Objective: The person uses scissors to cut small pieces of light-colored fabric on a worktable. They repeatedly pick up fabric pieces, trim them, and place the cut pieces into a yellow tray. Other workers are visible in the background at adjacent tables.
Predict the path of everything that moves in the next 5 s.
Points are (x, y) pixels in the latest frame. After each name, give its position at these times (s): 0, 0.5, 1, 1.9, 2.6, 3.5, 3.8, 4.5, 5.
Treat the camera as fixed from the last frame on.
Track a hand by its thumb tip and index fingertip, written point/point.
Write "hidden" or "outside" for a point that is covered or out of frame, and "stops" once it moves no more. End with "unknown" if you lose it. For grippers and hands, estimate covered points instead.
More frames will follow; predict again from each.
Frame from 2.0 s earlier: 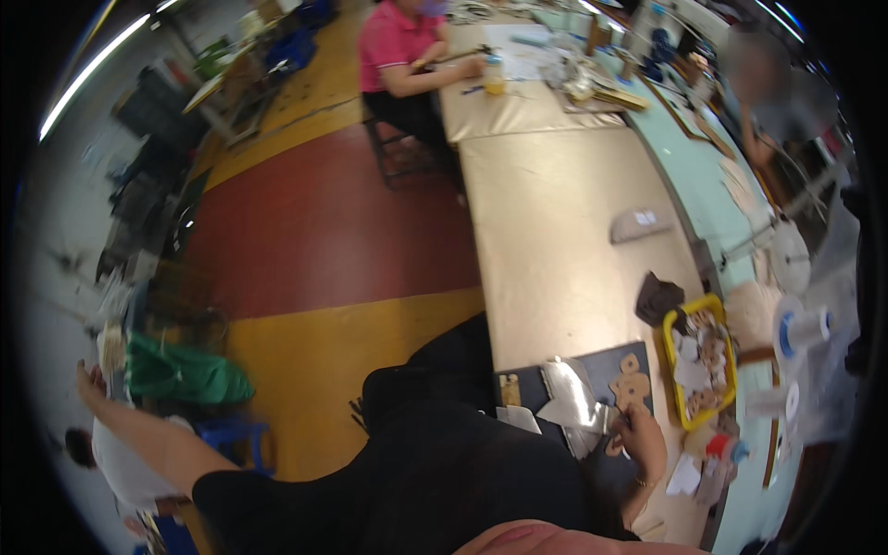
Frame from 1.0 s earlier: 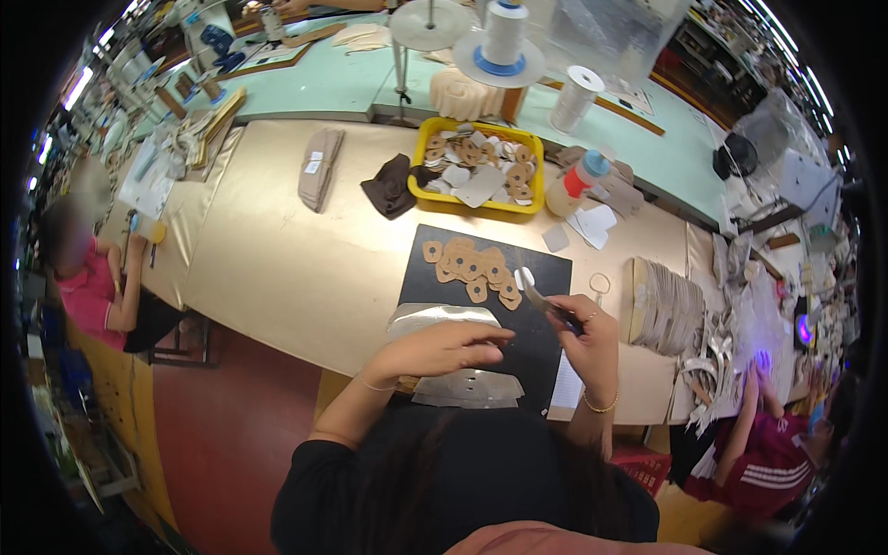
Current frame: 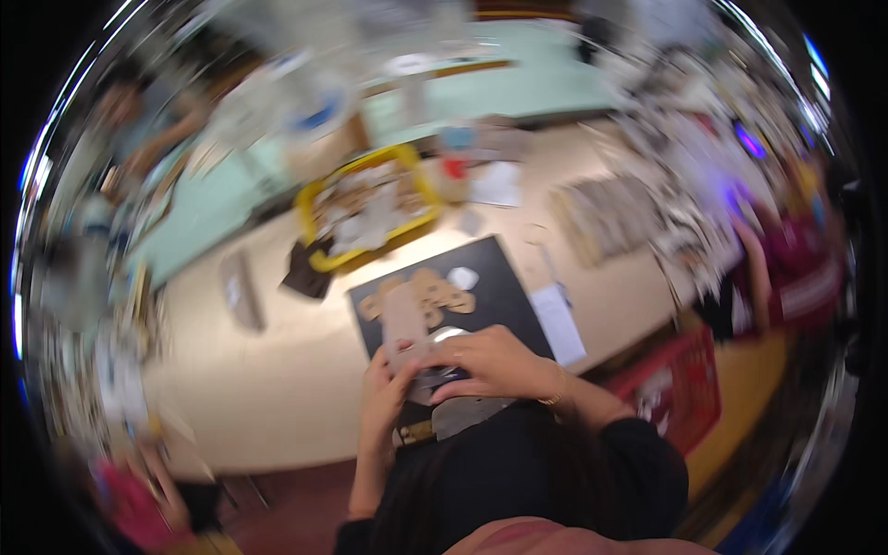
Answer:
beige fabric piece with cutout and shiny side: (405, 333) (433, 315) (427, 341) (408, 358) (400, 352) (411, 341) (417, 341) (412, 348) (409, 347)
purple-handled thread snips: (444, 373) (462, 346) (461, 348) (442, 344) (428, 343) (453, 335) (455, 329) (454, 327) (462, 326)
left hand: (412, 358)/(409, 344) (419, 344)/(423, 334) (423, 365)/(425, 348) (415, 365)/(421, 352) (406, 363)/(407, 354) (420, 357)/(421, 350) (419, 350)/(422, 342) (405, 348)/(416, 347) (392, 349)/(410, 346)
right hand: (438, 404)/(425, 365) (455, 368)/(465, 342) (457, 364)/(456, 335) (440, 359)/(433, 337) (427, 359)/(418, 339) (450, 349)/(442, 328) (450, 344)/(442, 320) (449, 343)/(446, 320) (447, 343)/(451, 318)

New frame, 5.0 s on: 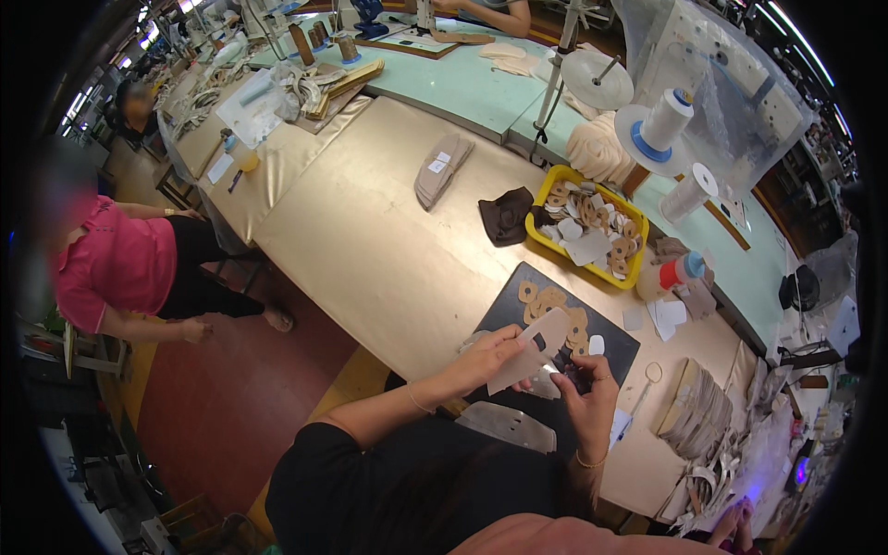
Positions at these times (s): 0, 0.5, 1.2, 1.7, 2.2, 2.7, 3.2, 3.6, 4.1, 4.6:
beige fabric piece with cutout and shiny side: (533, 348) (541, 346) (547, 343) (547, 343) (544, 341) (569, 336) (544, 334) stops
purple-handled thread snips: (574, 376) (577, 377) (563, 373) (562, 373) (565, 364) (597, 363) (589, 365) (584, 366) (566, 370) (569, 372)
left hand: (524, 337)/(531, 348) (527, 336)/(536, 349) (528, 335)/(534, 356) (530, 339)/(534, 358) (530, 334)/(533, 354) (545, 359)/(555, 352) (533, 344)/(543, 346) (531, 338)/(540, 326) (522, 332)/(535, 333) (523, 329)/(538, 332)
right hand: (553, 374)/(573, 362) (559, 376)/(580, 363) (544, 374)/(561, 360) (547, 374)/(563, 365) (553, 363)/(566, 359) (571, 353)/(574, 356) (565, 363)/(586, 346) (565, 364)/(583, 346) (551, 373)/(570, 353) (553, 371)/(571, 352)

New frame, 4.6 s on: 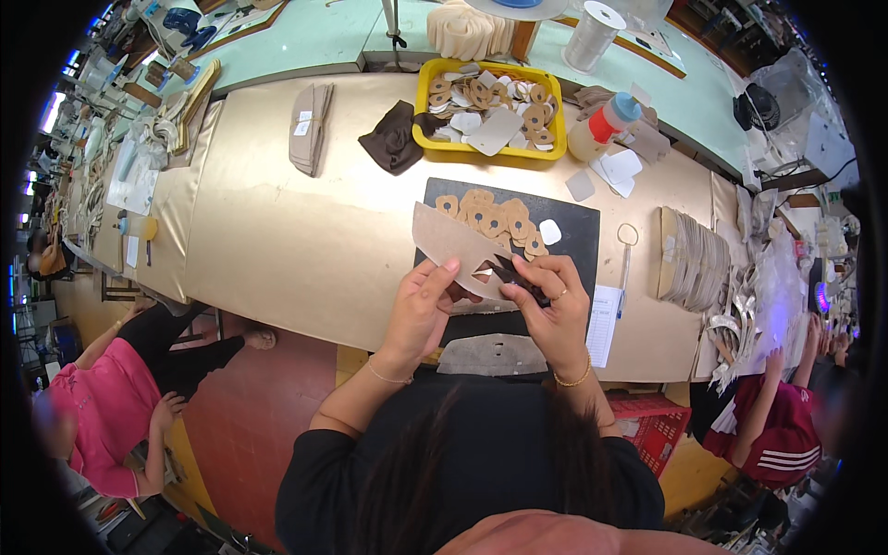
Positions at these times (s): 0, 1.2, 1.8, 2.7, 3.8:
beige fabric piece with cutout and shiny side: (469, 255) (480, 257) (489, 253) (501, 259) (493, 263)
purple-handled thread snips: (523, 282) (529, 277) (511, 268) (516, 274) (513, 263)
left hand: (449, 259)/(470, 252) (461, 244)/(479, 252) (479, 237)/(484, 251) (495, 247)/(499, 250) (491, 242)/(498, 249)
right hand: (506, 287)/(515, 261) (522, 290)/(523, 257) (522, 285)/(517, 253) (524, 291)/(518, 264) (524, 269)/(514, 256)

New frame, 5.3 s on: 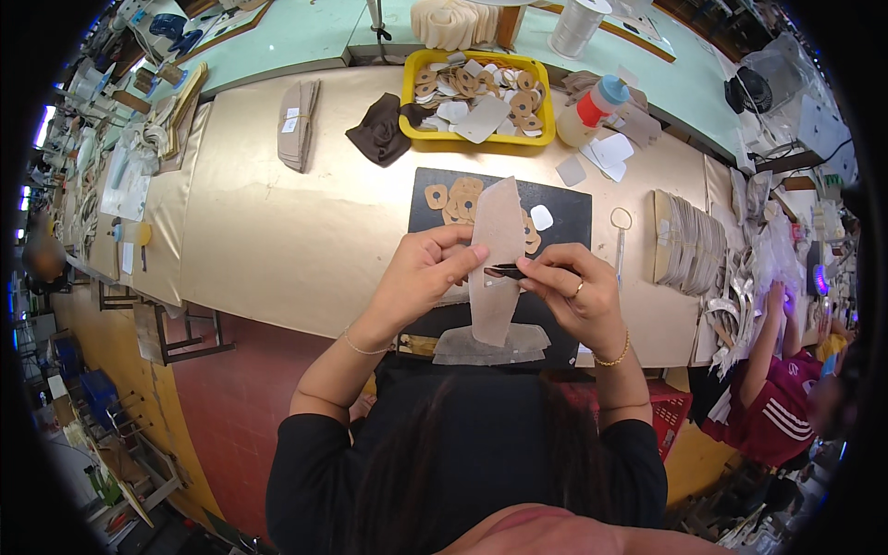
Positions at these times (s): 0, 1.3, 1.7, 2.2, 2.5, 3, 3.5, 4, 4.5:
beige fabric piece with cutout and shiny side: (495, 261) (502, 265) (484, 219) (487, 225) (488, 226) (488, 229) (485, 273) (501, 342) (487, 345)
beige fabric piece with cutout and shiny side: (451, 287) (451, 287) (451, 287) (451, 287) (451, 287) (451, 287) (451, 287) (451, 287) (472, 274)
purple-handled thread snips: (511, 271) (514, 274) (525, 265) (517, 268) (519, 267) (521, 268) (599, 260) (603, 272) (517, 272)
left hand: (484, 250)/(493, 240) (491, 256)/(501, 245) (473, 228)/(469, 206) (477, 235)/(474, 214) (479, 237)/(475, 215) (484, 245)/(478, 213) (477, 308)/(492, 287) (495, 351)/(493, 337) (457, 300)/(452, 280)
right hand: (524, 284)/(520, 262) (526, 287)/(521, 264) (515, 279)/(522, 245) (513, 282)/(519, 255) (520, 279)/(525, 255) (519, 281)/(522, 258) (582, 265)/(596, 243) (582, 270)/(599, 246) (504, 275)/(513, 258)

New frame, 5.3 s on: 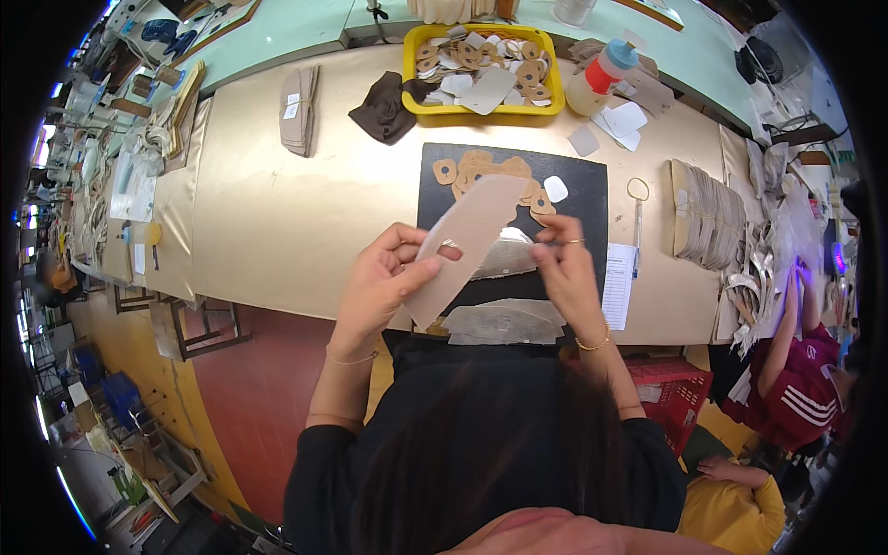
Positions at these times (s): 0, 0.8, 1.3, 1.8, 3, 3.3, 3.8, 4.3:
beige fabric piece with cutout and shiny side: (462, 244) (490, 237) (499, 231) (497, 231) (479, 228) (483, 238) (479, 221) (482, 210)
purple-handled thread snips: (549, 247) (514, 249) (523, 243) (514, 243) (567, 295) (575, 291) (619, 305) (611, 392)
left hand: (436, 259)/(434, 237) (480, 250)/(474, 219) (478, 251)/(473, 223) (473, 250)/(470, 223) (481, 240)/(486, 222) (486, 239)/(483, 224) (484, 227)/(483, 206) (485, 223)/(486, 194)
right hand: (526, 244)/(531, 222) (514, 264)/(524, 240) (516, 264)/(524, 240) (518, 261)/(528, 239) (548, 301)/(576, 275) (557, 287)/(582, 268) (617, 301)/(626, 279) (613, 387)/(624, 382)

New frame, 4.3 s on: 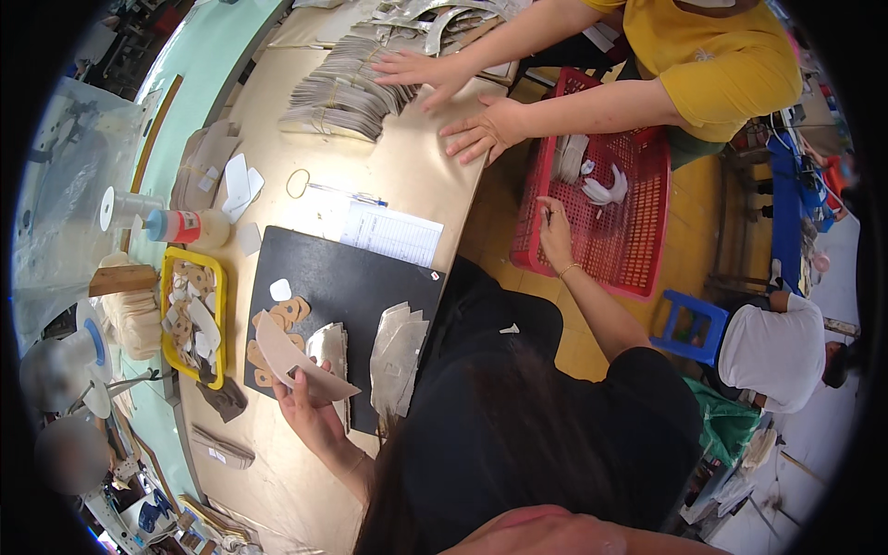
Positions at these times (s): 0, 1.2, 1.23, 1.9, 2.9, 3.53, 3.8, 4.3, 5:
beige fabric piece with cutout and shiny side: (291, 365) (288, 378) (290, 379) (282, 375) (286, 376) (287, 379) (287, 382) (290, 376) (296, 379)
purple-handled thread snips: (547, 215) (583, 213) (583, 212) (575, 198) hidden hidden hidden (569, 199) (342, 304)
left hand: (295, 374)/(279, 357) (292, 386)/(278, 372) (292, 386)/(278, 372) (289, 386)/(274, 372) (290, 387)/(278, 374) (290, 389)/(280, 378) (290, 390)/(281, 379) (298, 383)/(283, 371) (299, 386)/(288, 371)
right hand: (542, 211)/(540, 197) (582, 196)/(581, 206) (580, 198)/(579, 207) (576, 188)/(570, 189) (577, 170)/(572, 168) (576, 168)/(571, 170) (578, 170)/(572, 172) (569, 198)/(561, 195) (345, 274)/(343, 306)

